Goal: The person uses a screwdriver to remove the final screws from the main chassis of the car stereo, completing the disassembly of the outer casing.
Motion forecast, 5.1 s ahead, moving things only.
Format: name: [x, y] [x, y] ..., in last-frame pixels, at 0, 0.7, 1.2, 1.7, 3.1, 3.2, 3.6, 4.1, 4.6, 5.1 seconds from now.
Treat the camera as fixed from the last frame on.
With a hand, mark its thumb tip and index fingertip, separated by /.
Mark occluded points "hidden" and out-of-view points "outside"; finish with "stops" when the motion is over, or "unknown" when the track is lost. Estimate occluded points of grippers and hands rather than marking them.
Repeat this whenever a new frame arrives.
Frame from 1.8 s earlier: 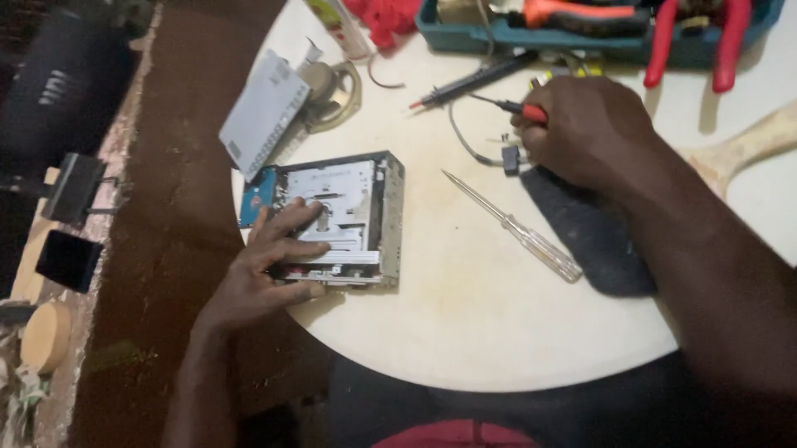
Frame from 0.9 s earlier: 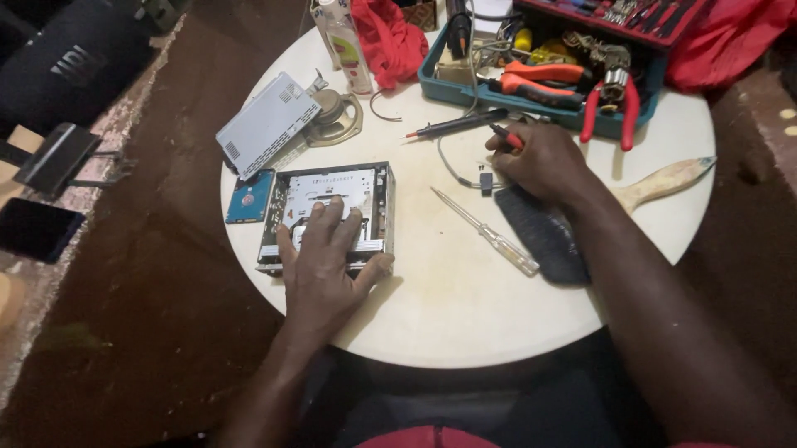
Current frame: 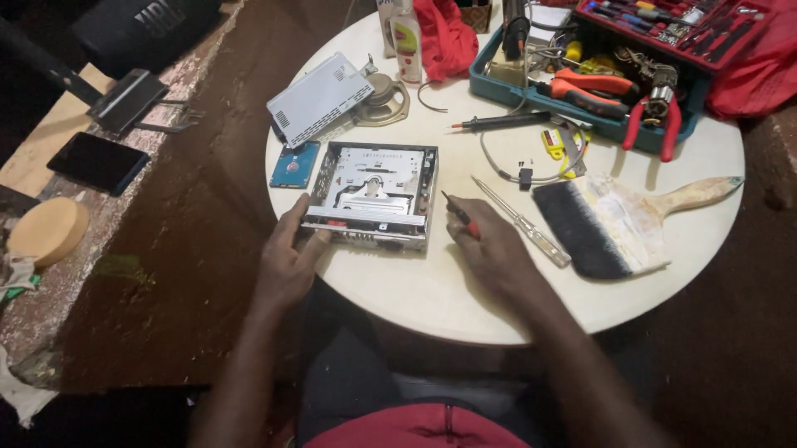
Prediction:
car stereo chassis: [372, 195] [364, 176] [362, 167] [364, 165] [377, 179] [377, 179] [376, 180] [381, 179] [372, 179] [371, 176]
small red-handled screwdriver: [462, 217] [485, 207] [475, 216] [477, 219] [465, 176] [466, 176] [465, 179] [469, 182] [466, 175] [354, 256]
left hand: [327, 233]/[306, 198] [313, 166]/[302, 162] [309, 159]/[305, 167] [310, 159]/[307, 163] [352, 210]/[316, 161] [354, 209]/[316, 162] [356, 213]/[316, 166] [353, 215]/[314, 164] [349, 211]/[315, 163] [351, 207]/[320, 162]
right hand: [451, 230]/[443, 206] [449, 219]/[445, 190] [443, 222]/[437, 193] [444, 222]/[438, 193] [423, 201]/[446, 139] [423, 200]/[446, 138] [422, 201]/[445, 137] [429, 201]/[450, 135] [438, 188]/[434, 135] [350, 248]/[357, 259]

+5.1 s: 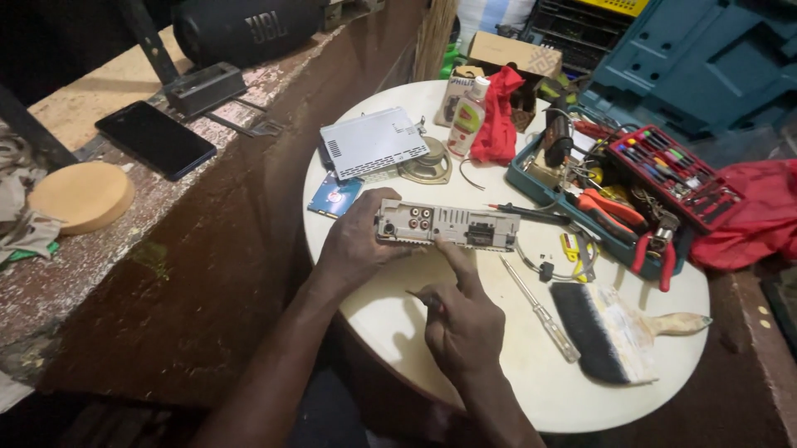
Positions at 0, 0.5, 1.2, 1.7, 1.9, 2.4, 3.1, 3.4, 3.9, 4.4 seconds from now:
car stereo chassis: [447, 227] [447, 227] [445, 224] [450, 224] [446, 225] [431, 216] [433, 216] [432, 216] [436, 216] [446, 213]
small red-handled screwdriver: [427, 299] [439, 290] [559, 238] [555, 239] [578, 214] [468, 204] [473, 197] [469, 204] [489, 194] [543, 204]
right hand: [432, 291]/[424, 301] [449, 296]/[445, 301] [560, 262]/[555, 262] [553, 253]/[559, 255] [561, 234]/[569, 231] [464, 223]/[454, 209] [455, 226]/[454, 208] [460, 224]/[456, 209] [469, 223]/[481, 196] [522, 211]/[520, 191]

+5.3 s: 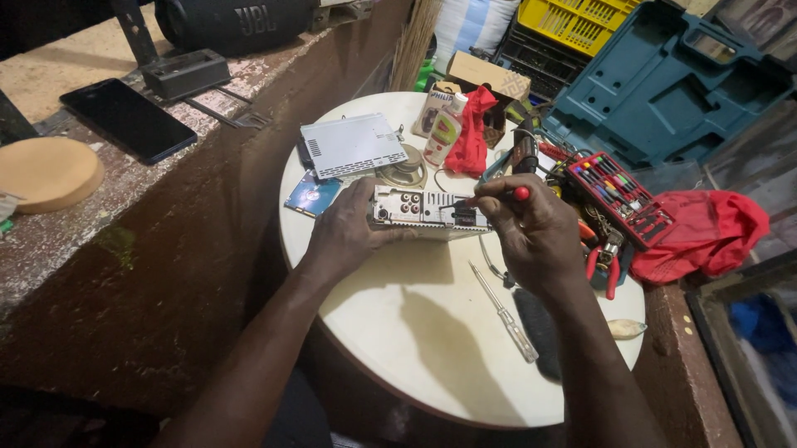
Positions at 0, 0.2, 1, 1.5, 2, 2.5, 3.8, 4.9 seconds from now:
car stereo chassis: [431, 209] [430, 209] [431, 210] [429, 210] [427, 212] [433, 238] [410, 220] [407, 219]
small red-handled screwdriver: [487, 199] [486, 200] [463, 196] [467, 196] [468, 198] [486, 301] [463, 300] [473, 284]
left hand: [415, 232]/[382, 189] [415, 229]/[382, 188] [412, 230]/[383, 187] [413, 233]/[382, 189] [418, 235]/[383, 194] [415, 261]/[395, 202] [439, 288]/[456, 272] [442, 272]/[453, 262]
right hand: [483, 197]/[484, 190] [483, 198]/[483, 191] [474, 182]/[474, 167] [470, 176]/[499, 171] [469, 178]/[494, 164] [501, 275]/[498, 255] [462, 272]/[452, 268] [462, 273]/[460, 275]

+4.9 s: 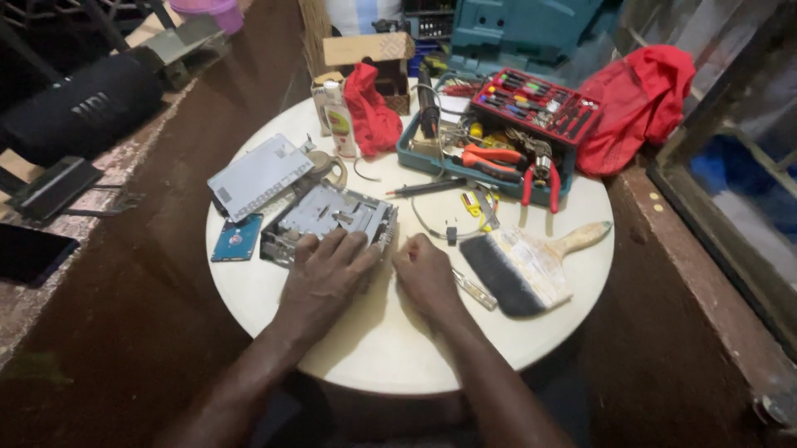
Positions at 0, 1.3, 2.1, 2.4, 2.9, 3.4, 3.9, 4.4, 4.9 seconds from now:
car stereo chassis: [331, 229] [307, 252] stops
vented silver metal cover: [259, 178] [259, 178] [273, 153] [269, 142] [289, 132] [368, 259] [354, 265] [349, 257] [349, 256]
small red-handled screwdriver: [412, 264] [467, 268] [483, 258] [471, 273] [489, 276] [467, 284] [437, 250] [432, 242] hidden
left hand: [370, 267]/[378, 253] [284, 276]/[290, 246] [253, 175]/[252, 201] [254, 167]/[258, 165] [236, 174]/[236, 184] [339, 317]/[341, 326] [311, 312]/[308, 319] [324, 310]/[312, 314] [322, 309]/[301, 294]
right hand: [395, 258]/[401, 260] [425, 214]/[419, 210] [455, 254]/[452, 262] [444, 274]/[442, 277] [459, 222]/[448, 230] [428, 235]/[423, 217] [407, 243]/[416, 231] [403, 235]/[408, 227] [402, 233]/[408, 225]

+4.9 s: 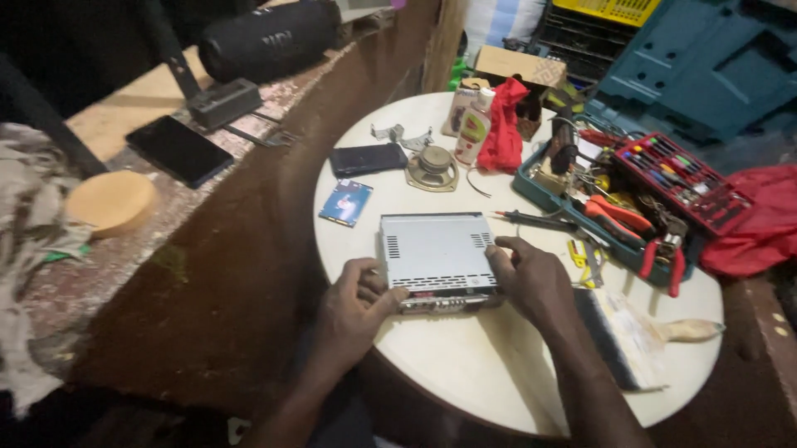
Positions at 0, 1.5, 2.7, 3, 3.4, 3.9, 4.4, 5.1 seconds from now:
vented silver metal cover: [438, 254] [437, 252] [453, 262] [449, 268] [451, 264] [450, 261] [448, 263] [437, 257]
small red-handled screwdriver: hidden [518, 288] [537, 294] [534, 306] [536, 304] [536, 300] [544, 291] [543, 288]
left hand: [403, 294]/[383, 272] [386, 282]/[379, 266] [405, 287]/[382, 306] [407, 282]/[380, 306] [442, 301]/[390, 291] [433, 315]/[388, 285] [428, 317]/[379, 231] [417, 310]/[373, 224]
right hand: [494, 250]/[496, 244] [493, 251]/[495, 246] [501, 253]/[508, 268] [503, 261]/[501, 272] [507, 258]/[505, 253] stops

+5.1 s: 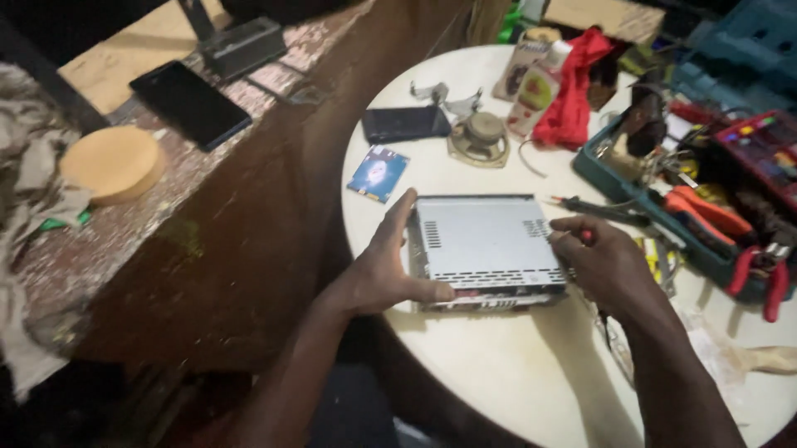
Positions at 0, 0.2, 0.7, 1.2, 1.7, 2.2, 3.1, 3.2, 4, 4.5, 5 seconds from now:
car stereo chassis: [486, 255] [489, 254] [499, 244] [510, 247] [542, 230] stops
vented silver metal cover: [487, 244] [488, 252] [482, 247] [485, 239] [483, 235] [511, 238] stops
small red-handled screwdriver: [595, 280] [582, 255] [576, 277] [568, 301] [560, 329] hidden hidden hidden hidden hidden hidden
left hand: [450, 295]/[407, 192] [450, 320]/[415, 199] [454, 303]/[428, 207] [456, 274]/[443, 215] [490, 295]/[505, 268] [491, 286]/[507, 263] [497, 293]/[485, 260] [522, 292]/[479, 257] [523, 314]/[534, 296] [519, 306]/[522, 285] [521, 306]/[521, 286]
right hand: [556, 239]/[552, 231] [558, 245]/[553, 227] [550, 236]/[548, 219] [549, 229]/[543, 233] [557, 230]/[535, 249] [634, 244]/[625, 238] [626, 241]/[623, 236] [624, 237]/[620, 232] [668, 263]/[652, 253] [591, 282]/[580, 271] [540, 283]/[550, 293]

